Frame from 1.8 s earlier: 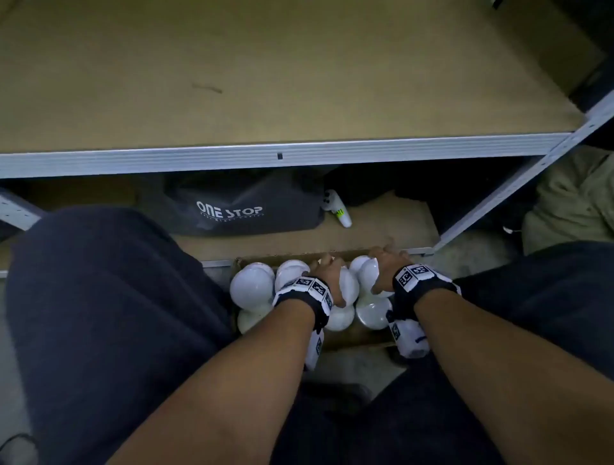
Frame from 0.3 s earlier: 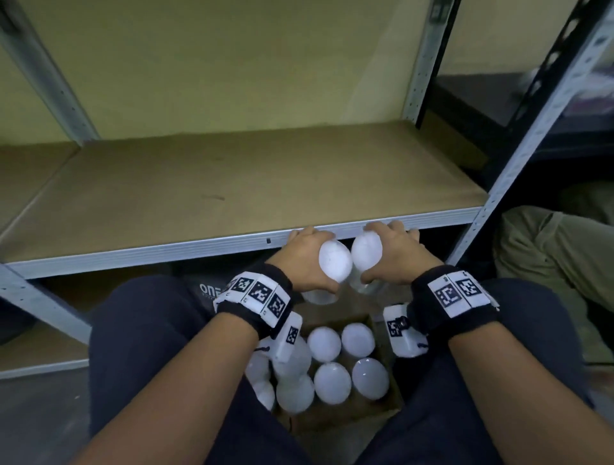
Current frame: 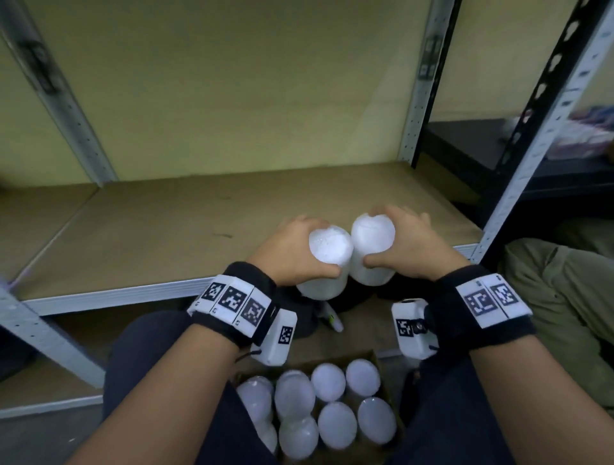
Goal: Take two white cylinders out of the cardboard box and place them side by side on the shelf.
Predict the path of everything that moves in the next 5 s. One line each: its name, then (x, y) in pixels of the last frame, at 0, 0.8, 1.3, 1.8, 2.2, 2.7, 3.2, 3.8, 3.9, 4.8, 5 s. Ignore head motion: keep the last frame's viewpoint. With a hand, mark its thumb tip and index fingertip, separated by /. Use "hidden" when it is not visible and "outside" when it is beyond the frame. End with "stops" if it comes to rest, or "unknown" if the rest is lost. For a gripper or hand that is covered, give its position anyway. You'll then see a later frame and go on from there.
white cylinder: (326, 261) (313, 236) (316, 234) (317, 221) (322, 195) (324, 170) (324, 160) (316, 161) stops
white cylinder: (372, 248) (353, 228) (352, 228) (350, 216) (351, 192) (346, 168) (343, 159) (349, 159) stops
left hand: (339, 269)/(332, 227) (323, 239)/(312, 207) (316, 226)/(318, 221) (314, 211)/(318, 210) (320, 185)/(322, 186) (322, 160)/(323, 162) (321, 150)/(323, 151) (313, 179)/(310, 164) (312, 191)/(309, 176) (270, 348)/(265, 328) (263, 380)/(259, 355)
right hand: (364, 261)/(369, 216) (343, 231)/(347, 205) (355, 224)/(351, 214) (356, 208)/(352, 206) (354, 184)/(352, 183) (349, 160)/(348, 159) (352, 153)/(347, 148) (338, 181)/(337, 170) (335, 193)/(333, 181) (290, 333)/(290, 317) (287, 359)/(285, 343)

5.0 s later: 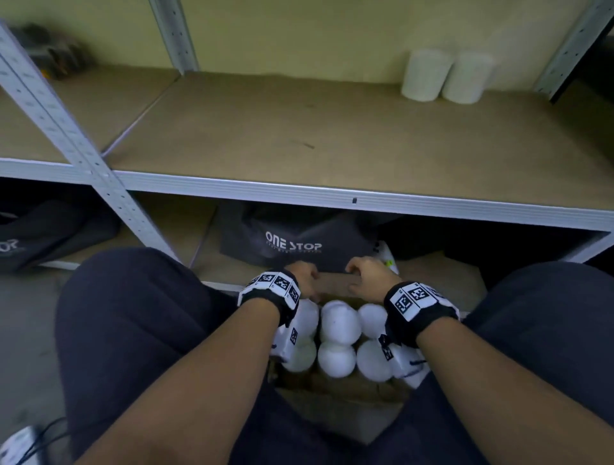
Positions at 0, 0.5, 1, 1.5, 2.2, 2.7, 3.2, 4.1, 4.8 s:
white cylinder: (305, 318) (310, 316) (313, 315) (339, 275) (361, 186) (361, 155) (358, 155) (356, 122) (358, 84)
white cylinder: (341, 324) (333, 322) (334, 324) (362, 281) (413, 203) (407, 170) (406, 164) (395, 124) (391, 85)
left hand: (319, 301)/(317, 277) (320, 336)/(313, 312) (310, 335)/(311, 300) (340, 298)/(344, 257) (379, 196)/(386, 131) (382, 160)/(374, 129) (366, 148)/(370, 125) (359, 102)/(365, 102) (361, 61)/(366, 62)
right hand: (347, 288)/(346, 273) (326, 340)/(335, 300) (334, 342)/(335, 303) (363, 300)/(364, 258) (410, 206)/(423, 150) (398, 166)/(412, 135) (417, 159)/(421, 132) (416, 107)/(408, 109) (407, 64)/(400, 69)

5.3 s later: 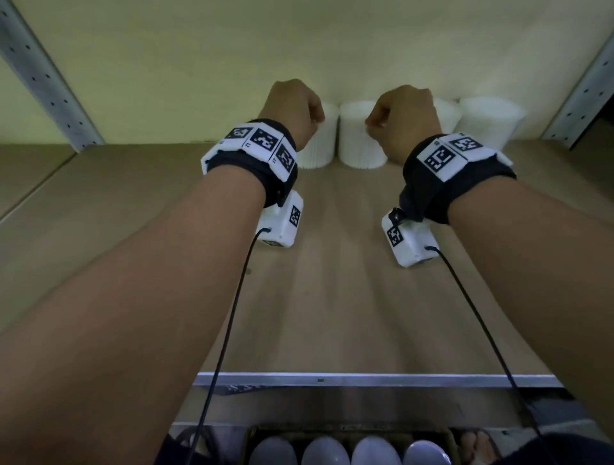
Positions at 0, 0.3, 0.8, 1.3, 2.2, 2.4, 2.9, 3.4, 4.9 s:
left hand: (315, 114)/(322, 111) (312, 113)/(322, 109) (325, 182)/(320, 147) (433, 359)/(417, 299) outside outside outside outside outside/(417, 423)
right hand: (378, 113)/(373, 121) (377, 117)/(373, 118) (387, 185)/(390, 153) (486, 364)/(474, 329) outside outside outside outside outside/(453, 433)

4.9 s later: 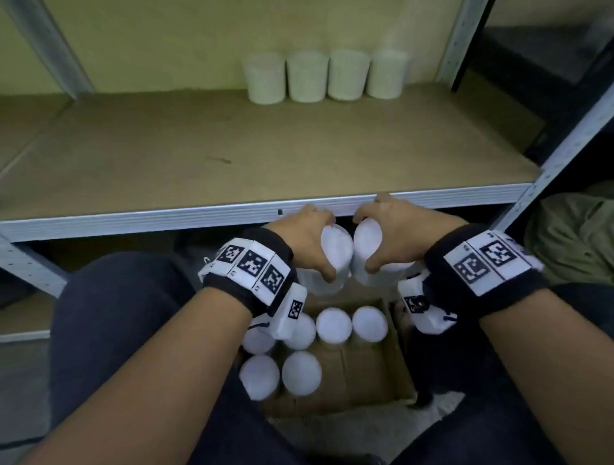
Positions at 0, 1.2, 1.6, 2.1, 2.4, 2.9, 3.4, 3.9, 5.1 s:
white cylinder: (331, 259) (225, 153) (224, 151) (205, 136) (188, 117) (175, 92) (185, 77) (185, 70) hidden
white cylinder: (372, 252) (272, 142) (272, 142) (247, 123) (228, 105) (206, 79) (209, 68) (203, 60) hidden
left hand: (335, 279)/(336, 226) (247, 157)/(232, 126) (230, 142)/(230, 134) (201, 127)/(206, 120) (184, 108)/(187, 104) (172, 79)/(174, 79) (179, 64)/(182, 63) (188, 81)/(180, 57) (254, 299)/(252, 289)
right hand: (365, 271)/(352, 223) (262, 142)/(270, 117) (289, 142)/(287, 133) (262, 125)/(260, 117) (236, 108)/(237, 103) (218, 78)/(220, 76) (225, 64)/(227, 64) (222, 75)/(223, 55) (288, 299)/(287, 289)

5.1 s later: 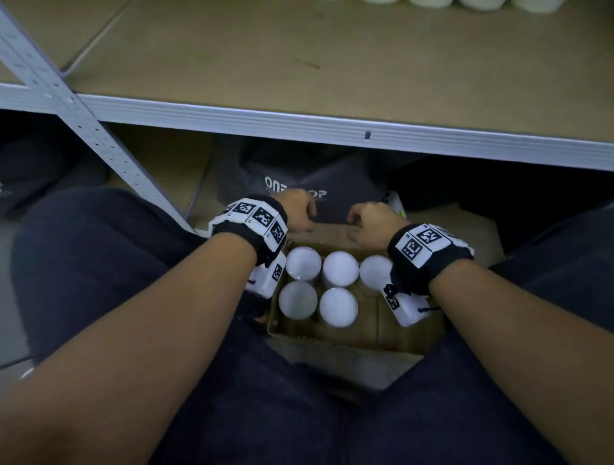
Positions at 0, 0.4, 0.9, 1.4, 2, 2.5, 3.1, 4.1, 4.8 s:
white cylinder: (297, 300) (297, 300) (308, 301) (309, 300) (317, 289) (351, 236) (397, 134) (415, 73) (435, 57)
white cylinder: (339, 307) (339, 307) (333, 309) (329, 309) (337, 295) (385, 243) (474, 143) (481, 81) (492, 67)
left hand: (315, 226)/(313, 217) (313, 274)/(305, 266) (309, 312)/(311, 274) (310, 306)/(310, 275) (322, 305)/(316, 267) (362, 247)/(358, 215) (428, 134)/(431, 68) (456, 52)/(442, 20) (452, 36)/(455, 22)
right hand: (349, 234)/(348, 224) (341, 270)/(345, 256) (318, 308)/(327, 279) (326, 304)/(330, 281) (332, 311)/(338, 278) (377, 262)/(384, 223) (466, 151)/(482, 74) (477, 63)/(488, 32) (513, 46)/(509, 26)

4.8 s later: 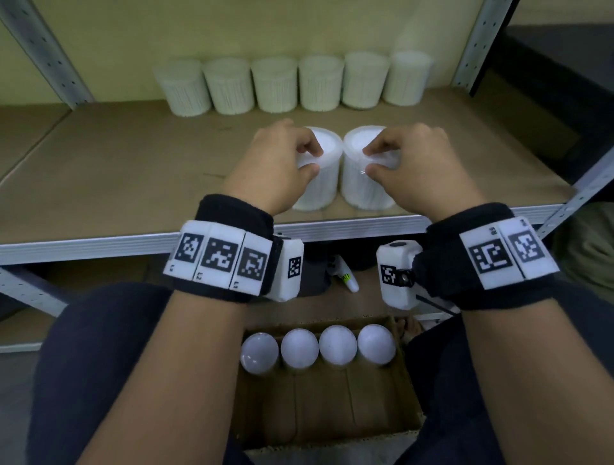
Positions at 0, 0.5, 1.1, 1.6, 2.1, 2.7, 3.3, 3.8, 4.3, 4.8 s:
white cylinder: (318, 169) (359, 134) (377, 109) (380, 104) (375, 107) stops
white cylinder: (367, 168) (401, 134) (417, 106) (420, 100) (422, 105) stops
white cylinder: (338, 345) (338, 345) (338, 345) (338, 345) (338, 345) (338, 345) (346, 346) (344, 345) (349, 335) (335, 289)
white cylinder: (376, 344) (376, 344) (376, 344) (376, 344) (376, 344) (376, 344) (368, 342) (367, 345) (372, 335) (371, 282)
left hand: (320, 160)/(321, 147) (357, 114)/(371, 105) (379, 89)/(390, 81) (394, 97)/(393, 69) (396, 189)/(390, 169) (356, 316)/(358, 298) (345, 368)/(348, 331) (342, 359)/(348, 328) (348, 355)/(351, 318) (340, 316)/(341, 259)
right hand: (370, 160)/(365, 144) (407, 120)/(407, 111) (427, 90)/(426, 84) (430, 99)/(430, 74) (435, 195)/(432, 179) (381, 314)/(381, 303) (364, 345)/(368, 326) (373, 352)/(367, 328) (378, 348)/(374, 320) (370, 308)/(364, 256)

